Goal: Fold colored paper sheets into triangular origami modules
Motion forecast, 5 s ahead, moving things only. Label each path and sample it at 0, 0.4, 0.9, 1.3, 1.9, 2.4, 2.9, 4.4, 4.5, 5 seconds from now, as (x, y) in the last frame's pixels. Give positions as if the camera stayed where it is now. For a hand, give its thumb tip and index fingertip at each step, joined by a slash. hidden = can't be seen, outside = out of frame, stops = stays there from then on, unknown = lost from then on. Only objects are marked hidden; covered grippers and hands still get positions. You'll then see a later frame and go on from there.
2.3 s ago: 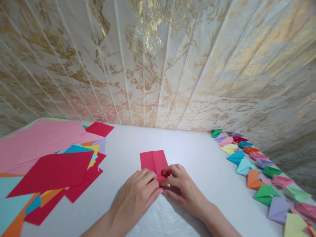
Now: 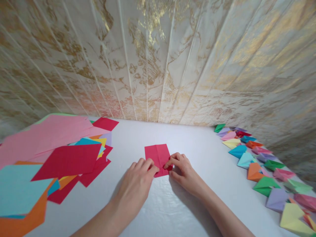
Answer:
red folded origami paper: (158, 160) (158, 160) (157, 159) (181, 174) (177, 173) (176, 165) (175, 165) (173, 163) stops
left hand: (150, 175)/(158, 173) (160, 173)/(163, 170) (160, 170)/(161, 177) (156, 174)/(161, 177) (163, 185)/(171, 176) (165, 190)/(170, 176) (170, 197)/(170, 177) (165, 184)/(172, 180) stops
right hand: (173, 171)/(164, 169) (173, 173)/(165, 171) (170, 172)/(165, 169) (166, 165)/(171, 166) (179, 184)/(174, 174) (175, 186)/(170, 184) (180, 186)/(174, 184) (175, 172)/(177, 175) (174, 170)/(176, 173) (172, 169)/(177, 172)

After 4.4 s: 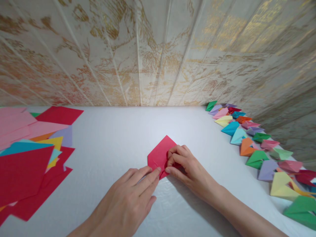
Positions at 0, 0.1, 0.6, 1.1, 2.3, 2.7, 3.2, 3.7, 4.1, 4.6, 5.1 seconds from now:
red folded origami paper: (163, 157) (163, 156) (162, 156) (164, 156) (164, 156) (164, 156) (150, 158) (146, 163) (140, 171) (135, 171) (136, 167)
left hand: (154, 189)/(164, 178) (152, 188)/(162, 178) (153, 186)/(165, 178) (154, 186)/(164, 177) (156, 189)/(164, 176) (157, 188)/(165, 176) (179, 205)/(164, 172) (150, 192)/(158, 180) (153, 192)/(159, 178) (151, 189)/(155, 182) (149, 181)/(149, 183)
right hand: (166, 166)/(169, 171) (165, 164)/(168, 168) (163, 163)/(169, 167) (169, 159)/(174, 163) (168, 169)/(169, 160) (173, 167)/(171, 158) (190, 162)/(180, 155) (173, 185)/(161, 182) (171, 184)/(157, 183) (163, 183)/(155, 183) (160, 178)/(157, 185)

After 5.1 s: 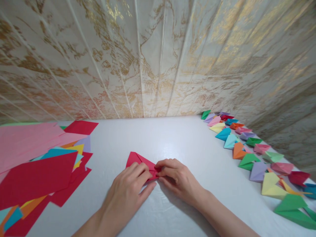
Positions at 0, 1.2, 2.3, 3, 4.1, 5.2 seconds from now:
left hand: (151, 178)/(151, 181) (146, 170)/(146, 176) (149, 170)/(144, 180) (147, 172)/(142, 180) (150, 174)/(156, 173) (151, 174)/(156, 173)
right hand: (160, 176)/(157, 181) (161, 173)/(155, 174) (158, 171)/(159, 174) (158, 172)/(159, 175) (173, 171)/(159, 179) (172, 176)/(161, 181)

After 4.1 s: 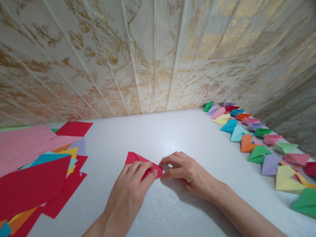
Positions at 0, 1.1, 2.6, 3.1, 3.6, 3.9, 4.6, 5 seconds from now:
left hand: (151, 176)/(157, 174) (152, 176)/(158, 174) (139, 189)/(144, 186) (140, 179)/(137, 185) (139, 177)/(142, 173) (136, 178)/(142, 172) (132, 180)/(145, 173) (140, 183)/(145, 188)
right hand: (177, 171)/(161, 181) (175, 177)/(164, 183) (160, 176)/(149, 181) (150, 174)/(154, 177) (153, 172)/(153, 171) (151, 169)/(151, 167) (151, 186)/(145, 180) (155, 187)/(146, 183)

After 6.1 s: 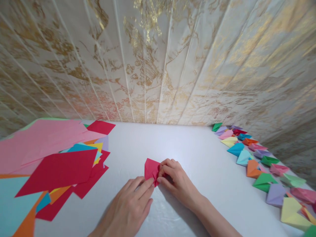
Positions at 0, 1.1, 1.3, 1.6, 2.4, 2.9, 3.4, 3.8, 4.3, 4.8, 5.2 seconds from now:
red folded origami paper: (153, 172) (152, 171) (152, 171) (156, 171) (157, 178) (156, 176) stops
left hand: (148, 194)/(158, 187) (150, 195)/(159, 186) (149, 195)/(158, 187) (149, 196)/(160, 185) (160, 200)/(167, 185) (160, 192)/(162, 189) (153, 184)/(153, 190) (152, 180)/(152, 187) (151, 179)/(152, 188) (146, 179)/(144, 184) (140, 197)/(155, 188)
right hand: (159, 177)/(160, 181) (159, 176)/(160, 178) (158, 176)/(159, 179) (160, 179)/(159, 173) (172, 180)/(161, 178) (170, 190)/(163, 189) (162, 187)/(162, 191) (164, 183)/(159, 182) (169, 182)/(160, 190) (166, 187)/(160, 192) (164, 194)/(158, 198)

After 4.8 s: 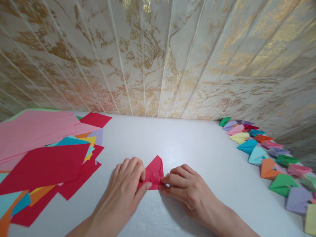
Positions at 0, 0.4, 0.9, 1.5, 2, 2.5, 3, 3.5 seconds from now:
red folded origami paper: (154, 175) (154, 174) (154, 173) (155, 177) (167, 191) (165, 192) (162, 191) (162, 191)
left hand: (144, 179)/(142, 184) (135, 201)/(154, 189) (155, 207)/(158, 185) (152, 206)/(159, 189) (147, 205)/(153, 201) (151, 207)/(167, 201) (153, 210)/(163, 207) (156, 210)/(163, 202)
right hand: (167, 189)/(159, 195) (165, 197)/(157, 202) (165, 199)/(156, 200) (164, 178)/(158, 186) (176, 201)/(165, 190) (165, 198)/(166, 197) (167, 191)/(169, 198) (172, 191)/(169, 199)

